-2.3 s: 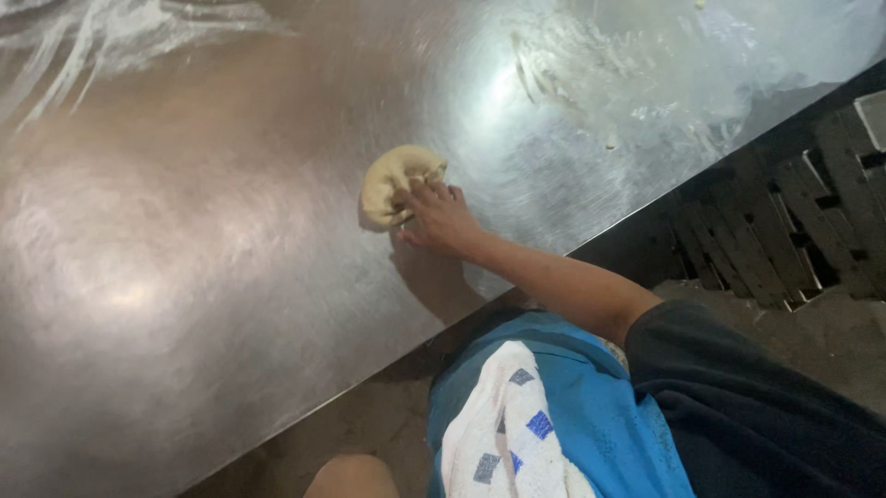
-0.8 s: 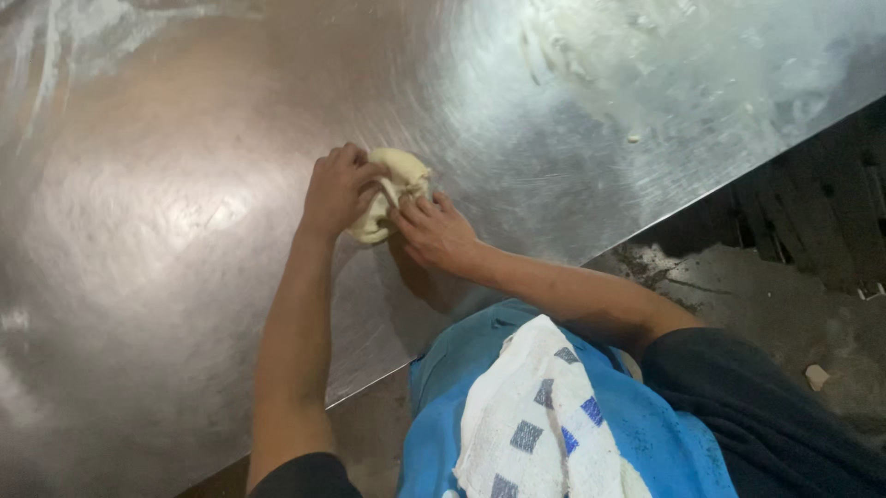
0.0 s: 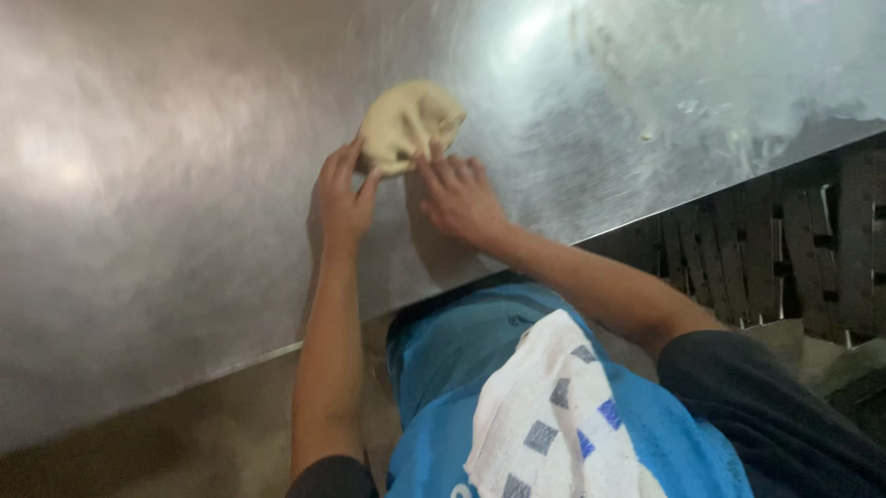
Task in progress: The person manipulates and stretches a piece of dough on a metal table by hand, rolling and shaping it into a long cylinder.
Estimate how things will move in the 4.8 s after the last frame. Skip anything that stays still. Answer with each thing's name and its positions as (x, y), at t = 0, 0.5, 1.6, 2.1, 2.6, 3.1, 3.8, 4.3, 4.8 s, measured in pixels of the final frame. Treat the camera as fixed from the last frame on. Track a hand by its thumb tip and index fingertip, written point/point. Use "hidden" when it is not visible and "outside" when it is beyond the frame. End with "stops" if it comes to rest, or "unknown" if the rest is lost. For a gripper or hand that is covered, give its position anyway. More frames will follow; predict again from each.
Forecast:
small piece of dough: (411, 126) (413, 137) (402, 142) (408, 133) (408, 143) (385, 153) (395, 158) (405, 138) (396, 152)
left hand: (379, 170)/(359, 138) (377, 179)/(360, 154) (405, 204)/(386, 172) (412, 190)/(400, 149) (421, 197)/(403, 161) (451, 217)/(419, 167) (374, 165)/(366, 153) (375, 99)/(372, 88) (363, 94)/(356, 90)
right hand: (427, 207)/(420, 153) (444, 175)/(442, 142) (445, 182)/(433, 153) (442, 169)/(428, 138) (444, 172)/(428, 150) (370, 146)/(363, 113) (371, 102)/(372, 104) (364, 94)/(371, 81) (353, 94)/(363, 89)

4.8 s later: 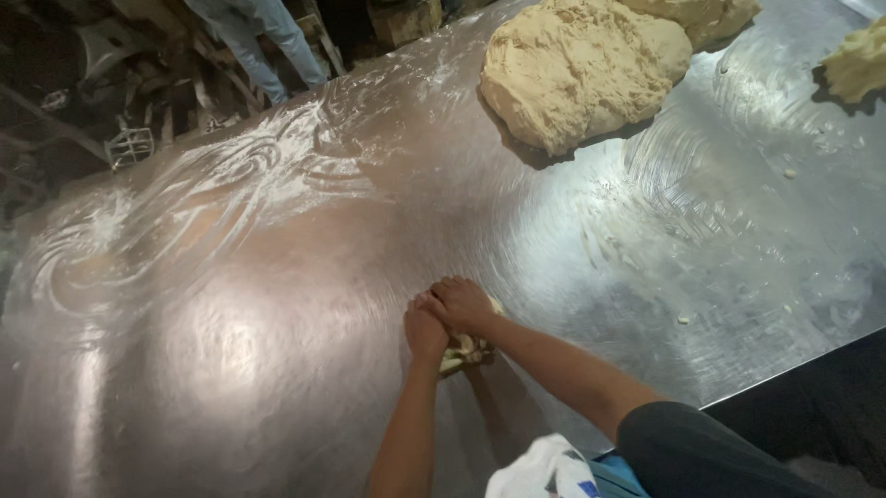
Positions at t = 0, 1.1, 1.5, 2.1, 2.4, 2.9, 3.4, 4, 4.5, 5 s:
small piece of dough: (461, 340) (470, 330) (475, 353) (459, 327) (458, 342) (458, 344) (453, 349) (449, 319) (458, 354) (441, 318)
left hand: (436, 302)/(431, 300) (449, 312)/(444, 313) (491, 365)/(470, 341) (461, 316)/(443, 299) (453, 358)/(440, 329) (456, 367)/(430, 337) (447, 327)/(418, 308) (442, 321)/(419, 304) (448, 353)/(418, 331) (437, 330)/(417, 314)
right hand: (427, 302)/(436, 298) (431, 299)/(444, 307) (467, 369)/(466, 343) (437, 311)/(441, 290) (492, 346)/(471, 309) (499, 349)/(481, 311) (458, 313)/(470, 279) (463, 301)/(464, 277) (461, 336)/(467, 303) (452, 298)/(460, 277)

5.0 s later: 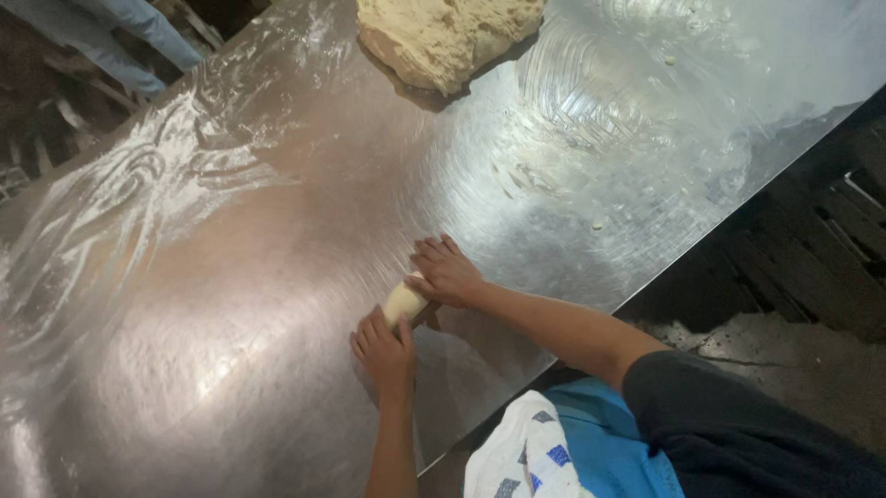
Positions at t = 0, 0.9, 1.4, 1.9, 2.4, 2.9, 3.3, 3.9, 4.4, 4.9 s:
small piece of dough: (404, 303) (428, 342) (400, 283) (440, 345) (407, 291) (441, 345) (429, 347) (436, 336) (448, 353) (420, 316)
left hand: (403, 316)/(379, 305) (421, 350)/(386, 335) (356, 266)/(323, 262) (439, 376)/(402, 357) (371, 284)/(342, 275) (431, 376)/(396, 361) (403, 350)/(364, 339) (418, 367)/(390, 355) (412, 361)/(379, 349) (390, 324)/(372, 312)
right hand: (410, 280)/(413, 256) (436, 331)/(431, 292) (397, 235)/(400, 210) (460, 342)/(449, 307) (402, 259)/(399, 230) (465, 353)/(456, 316) (438, 328)/(436, 292) (460, 328)/(456, 291) (458, 340)/(455, 296) (429, 278)/(433, 250)

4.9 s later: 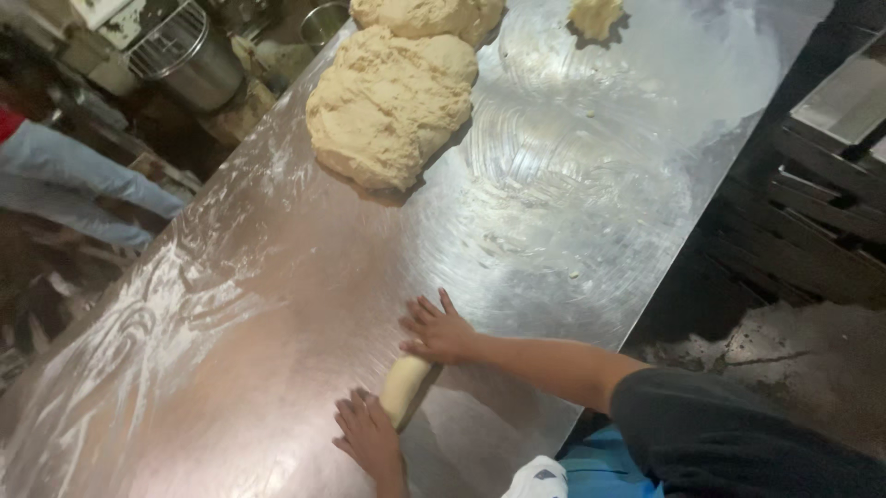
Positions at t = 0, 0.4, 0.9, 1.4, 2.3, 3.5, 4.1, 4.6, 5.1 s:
small piece of dough: (404, 386) (443, 405) (430, 386) (422, 373) (436, 380) (448, 389) (452, 391) (446, 394) (449, 399)
left hand: (375, 401)/(356, 393) (438, 447)/(397, 441) (385, 390)/(349, 392) (405, 405)/(383, 394) (451, 399)/(426, 379) (441, 395)/(435, 390) (450, 388)/(443, 385) (452, 410)/(430, 395) (454, 414)/(438, 403)
right hand: (404, 346)/(404, 316) (471, 402)/(461, 352) (426, 356)/(414, 321) (440, 349)/(426, 320) (460, 389)/(441, 371) (465, 393)/(453, 382) stops

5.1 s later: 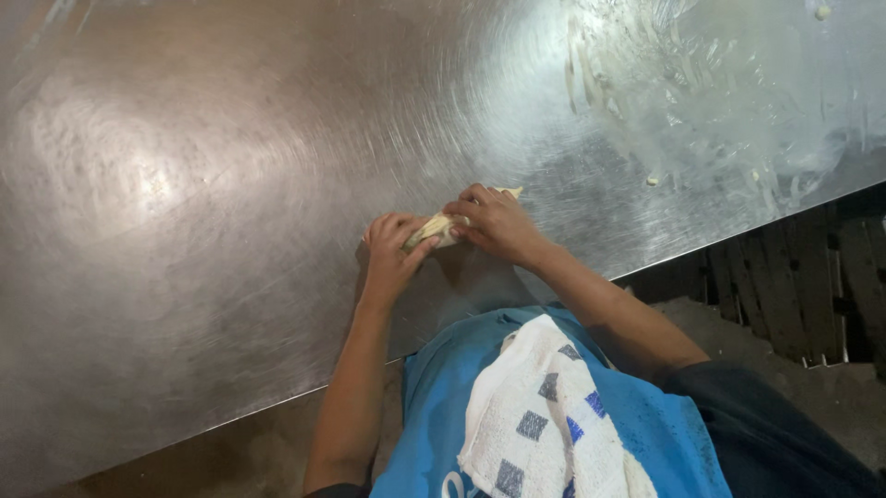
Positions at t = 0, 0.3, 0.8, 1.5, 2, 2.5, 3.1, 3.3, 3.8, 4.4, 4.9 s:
small piece of dough: (439, 228) (441, 227) (441, 224) (445, 222) (434, 204) (435, 233) (437, 236) (451, 264) (435, 173) (450, 261) (443, 173)
left hand: (436, 244)/(425, 226) (430, 227)/(423, 224) (428, 237)/(419, 220) (428, 255)/(411, 235) (404, 187)/(386, 163) (415, 233)/(390, 202) (421, 264)/(399, 234) (437, 297)/(413, 261) (374, 141)/(343, 119) (421, 297)/(396, 264) (402, 156)/(378, 132)
right hand: (453, 234)/(445, 211) (455, 233)/(451, 212) (464, 234)/(460, 212) (483, 228)/(475, 203) (441, 175)/(447, 142) (440, 215)/(451, 167) (466, 237)/(462, 194) (486, 276)/(485, 228) (459, 105)/(468, 67) (493, 262)/(494, 220) (455, 120)/(463, 80)

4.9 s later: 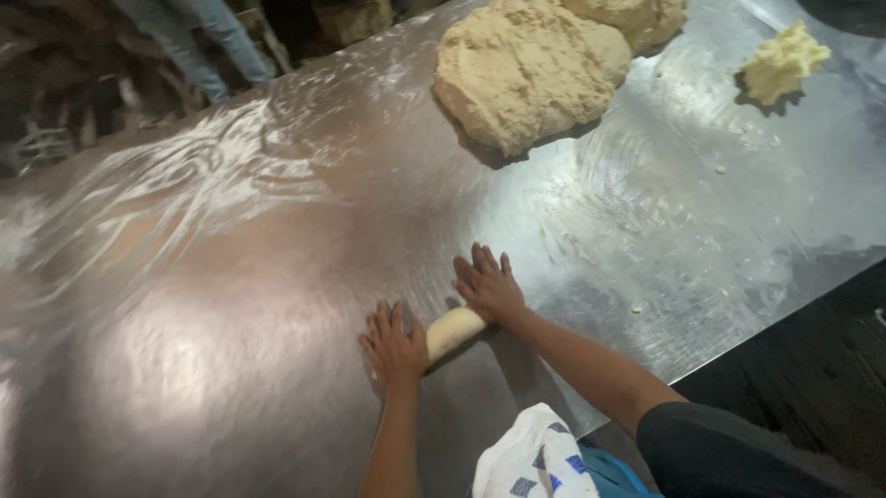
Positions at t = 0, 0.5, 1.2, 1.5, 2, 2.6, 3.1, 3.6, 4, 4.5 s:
small piece of dough: (451, 331) (463, 385) (440, 317) (448, 328) (455, 363) (452, 349) (461, 365) (439, 322) (451, 355) (458, 353)
left hand: (416, 321)/(396, 304) (453, 411)/(427, 382) (408, 297)/(387, 285) (428, 340)/(414, 322) (421, 387)/(409, 363) (368, 401)/(361, 378) (459, 382)/(425, 351) (393, 300)/(359, 287) (427, 388)/(403, 367) (390, 392)/(382, 387)
right hand: (456, 288)/(458, 259) (497, 393)/(497, 348) (448, 271)/(451, 248) (478, 312)/(469, 290) (500, 367)/(487, 333) (534, 322)/(525, 300) (477, 367)/(479, 322) (453, 273)/(468, 237) (486, 354)/(480, 319) (539, 339)/(534, 332)

